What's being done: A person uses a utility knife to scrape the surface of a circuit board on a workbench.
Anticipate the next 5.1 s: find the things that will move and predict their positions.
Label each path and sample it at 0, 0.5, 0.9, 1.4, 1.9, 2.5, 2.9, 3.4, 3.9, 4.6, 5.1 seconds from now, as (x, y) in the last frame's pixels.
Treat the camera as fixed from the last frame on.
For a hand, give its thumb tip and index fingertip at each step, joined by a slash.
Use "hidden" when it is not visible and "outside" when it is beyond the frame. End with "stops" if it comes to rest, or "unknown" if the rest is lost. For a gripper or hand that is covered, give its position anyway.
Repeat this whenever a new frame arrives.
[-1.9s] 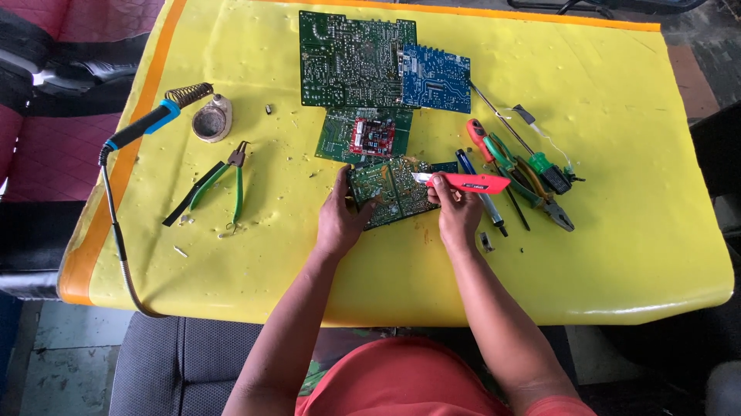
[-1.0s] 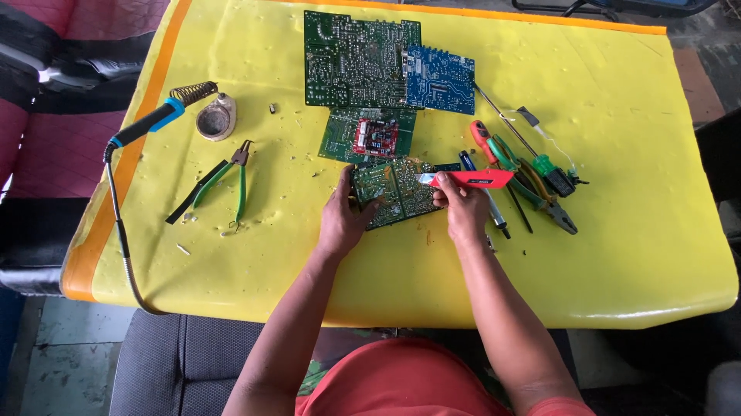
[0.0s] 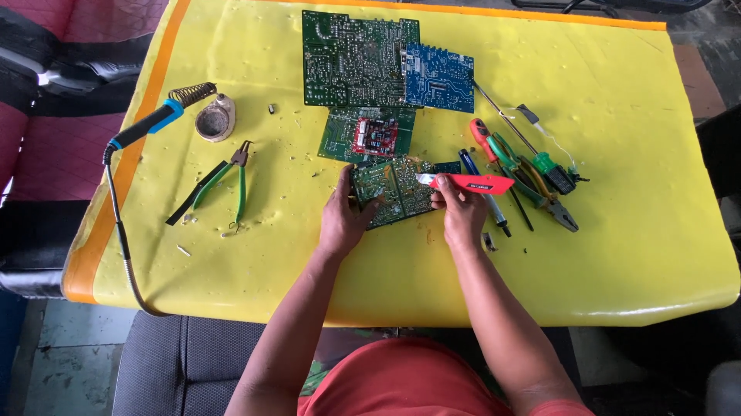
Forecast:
red utility knife: (470, 184) (476, 185) (474, 182) (474, 166) (467, 149) (467, 147) (466, 144) (474, 147) (472, 151) (479, 163) (472, 160)
right hand: (440, 177)/(441, 179) (448, 174)/(448, 180) (446, 175)/(449, 181) (444, 171)/(449, 173) (439, 162)/(443, 165) (437, 165)/(441, 163) (438, 163)/(440, 161) (444, 162)/(447, 156) (443, 161)/(445, 159) (454, 163)/(455, 156) (445, 160)/(444, 157)

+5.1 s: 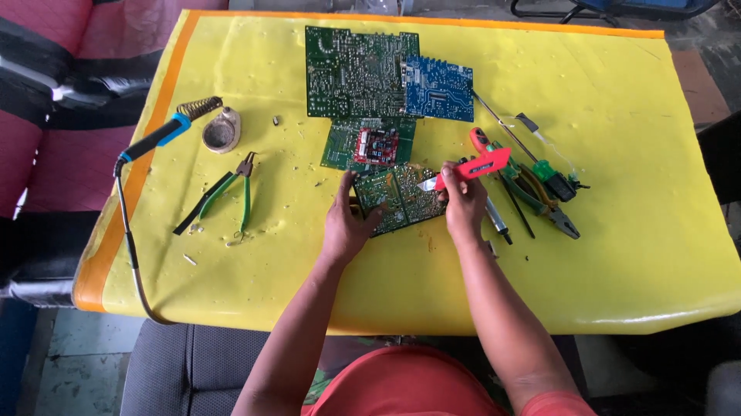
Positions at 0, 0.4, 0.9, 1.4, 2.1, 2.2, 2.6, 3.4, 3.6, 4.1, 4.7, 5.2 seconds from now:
left hand: (383, 213)/(351, 169) (403, 184)/(410, 170) stops
right hand: (446, 169)/(445, 166) (441, 178)/(444, 170) (436, 181)/(441, 171) (429, 180)/(434, 177) (431, 181)/(437, 178) (431, 182)/(437, 179) (434, 181)/(438, 179) stops

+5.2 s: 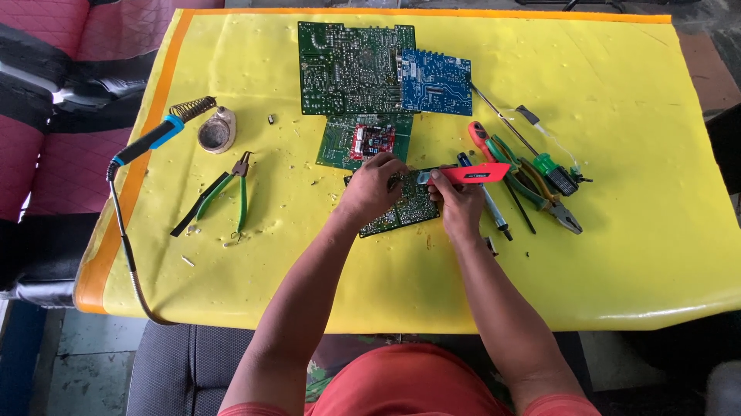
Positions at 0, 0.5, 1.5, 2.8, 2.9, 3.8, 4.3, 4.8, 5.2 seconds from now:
left hand: (400, 184)/(406, 172) (399, 182)/(409, 170) (411, 173)/(409, 175) (403, 176)/(404, 174) (403, 175)/(402, 172) (396, 170)/(396, 171) (399, 170)/(396, 169) (397, 186)/(401, 165) (405, 182)/(404, 171)

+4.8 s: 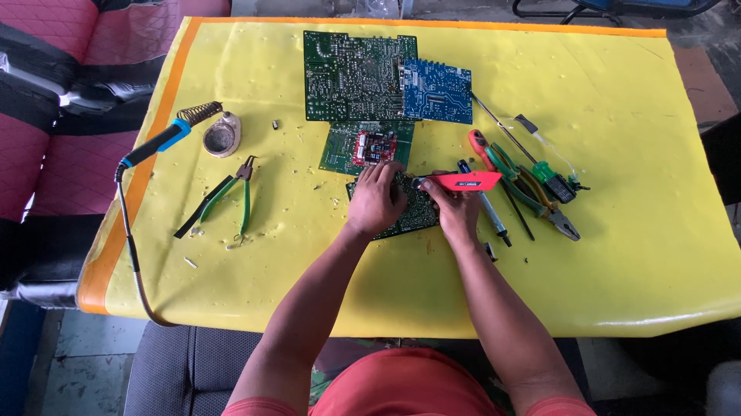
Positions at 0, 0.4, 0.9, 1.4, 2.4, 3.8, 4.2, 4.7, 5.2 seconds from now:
left hand: (398, 191)/(402, 171) (406, 187)/(405, 176) (407, 182)/(404, 180) (405, 180)/(402, 181) (406, 180)/(402, 183) (399, 178)/(399, 179) (389, 180)/(401, 165) (385, 203)/(353, 168) (395, 216)/(356, 172)

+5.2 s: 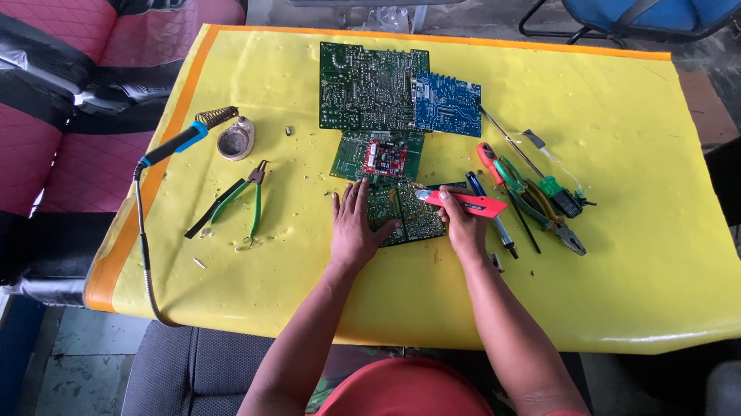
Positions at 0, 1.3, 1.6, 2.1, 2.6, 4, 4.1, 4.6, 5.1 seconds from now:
red utility knife: (465, 202) (467, 199) (469, 201) (467, 198) (469, 205) (444, 220) (460, 208) (432, 234) (452, 218)
right hand: (441, 194)/(442, 189) (446, 191)/(446, 189) (448, 192)/(449, 189) (447, 188)/(447, 189) (440, 201)/(451, 186) (425, 214)/(425, 204) (437, 208)/(439, 198) (421, 221)/(414, 209) (430, 210)/(433, 197)

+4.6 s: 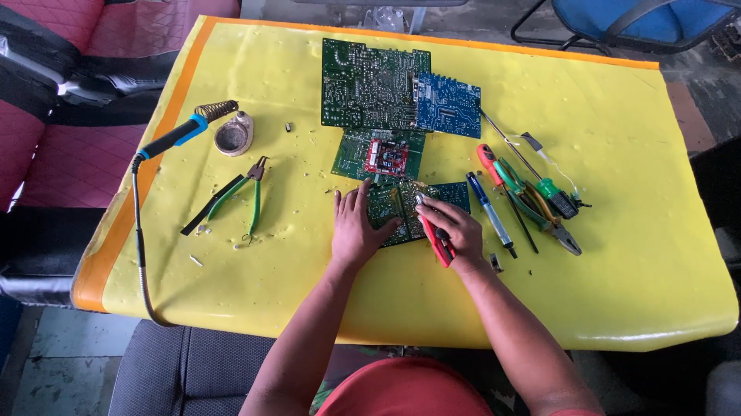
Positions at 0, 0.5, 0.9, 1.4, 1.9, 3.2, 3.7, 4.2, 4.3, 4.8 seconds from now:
red utility knife: (434, 233) (455, 218) (443, 226) (477, 205) (471, 201) (458, 202) (473, 189) (408, 193) (408, 191) (436, 170)
right hand: (423, 221)/(417, 209) (433, 210)/(436, 196) (425, 217)/(425, 206) (456, 199)/(456, 191) (450, 195)/(450, 190) (436, 200)/(439, 188) (446, 192)/(446, 187) (419, 202)/(420, 192) (421, 198)/(419, 189) (420, 190)/(426, 186)

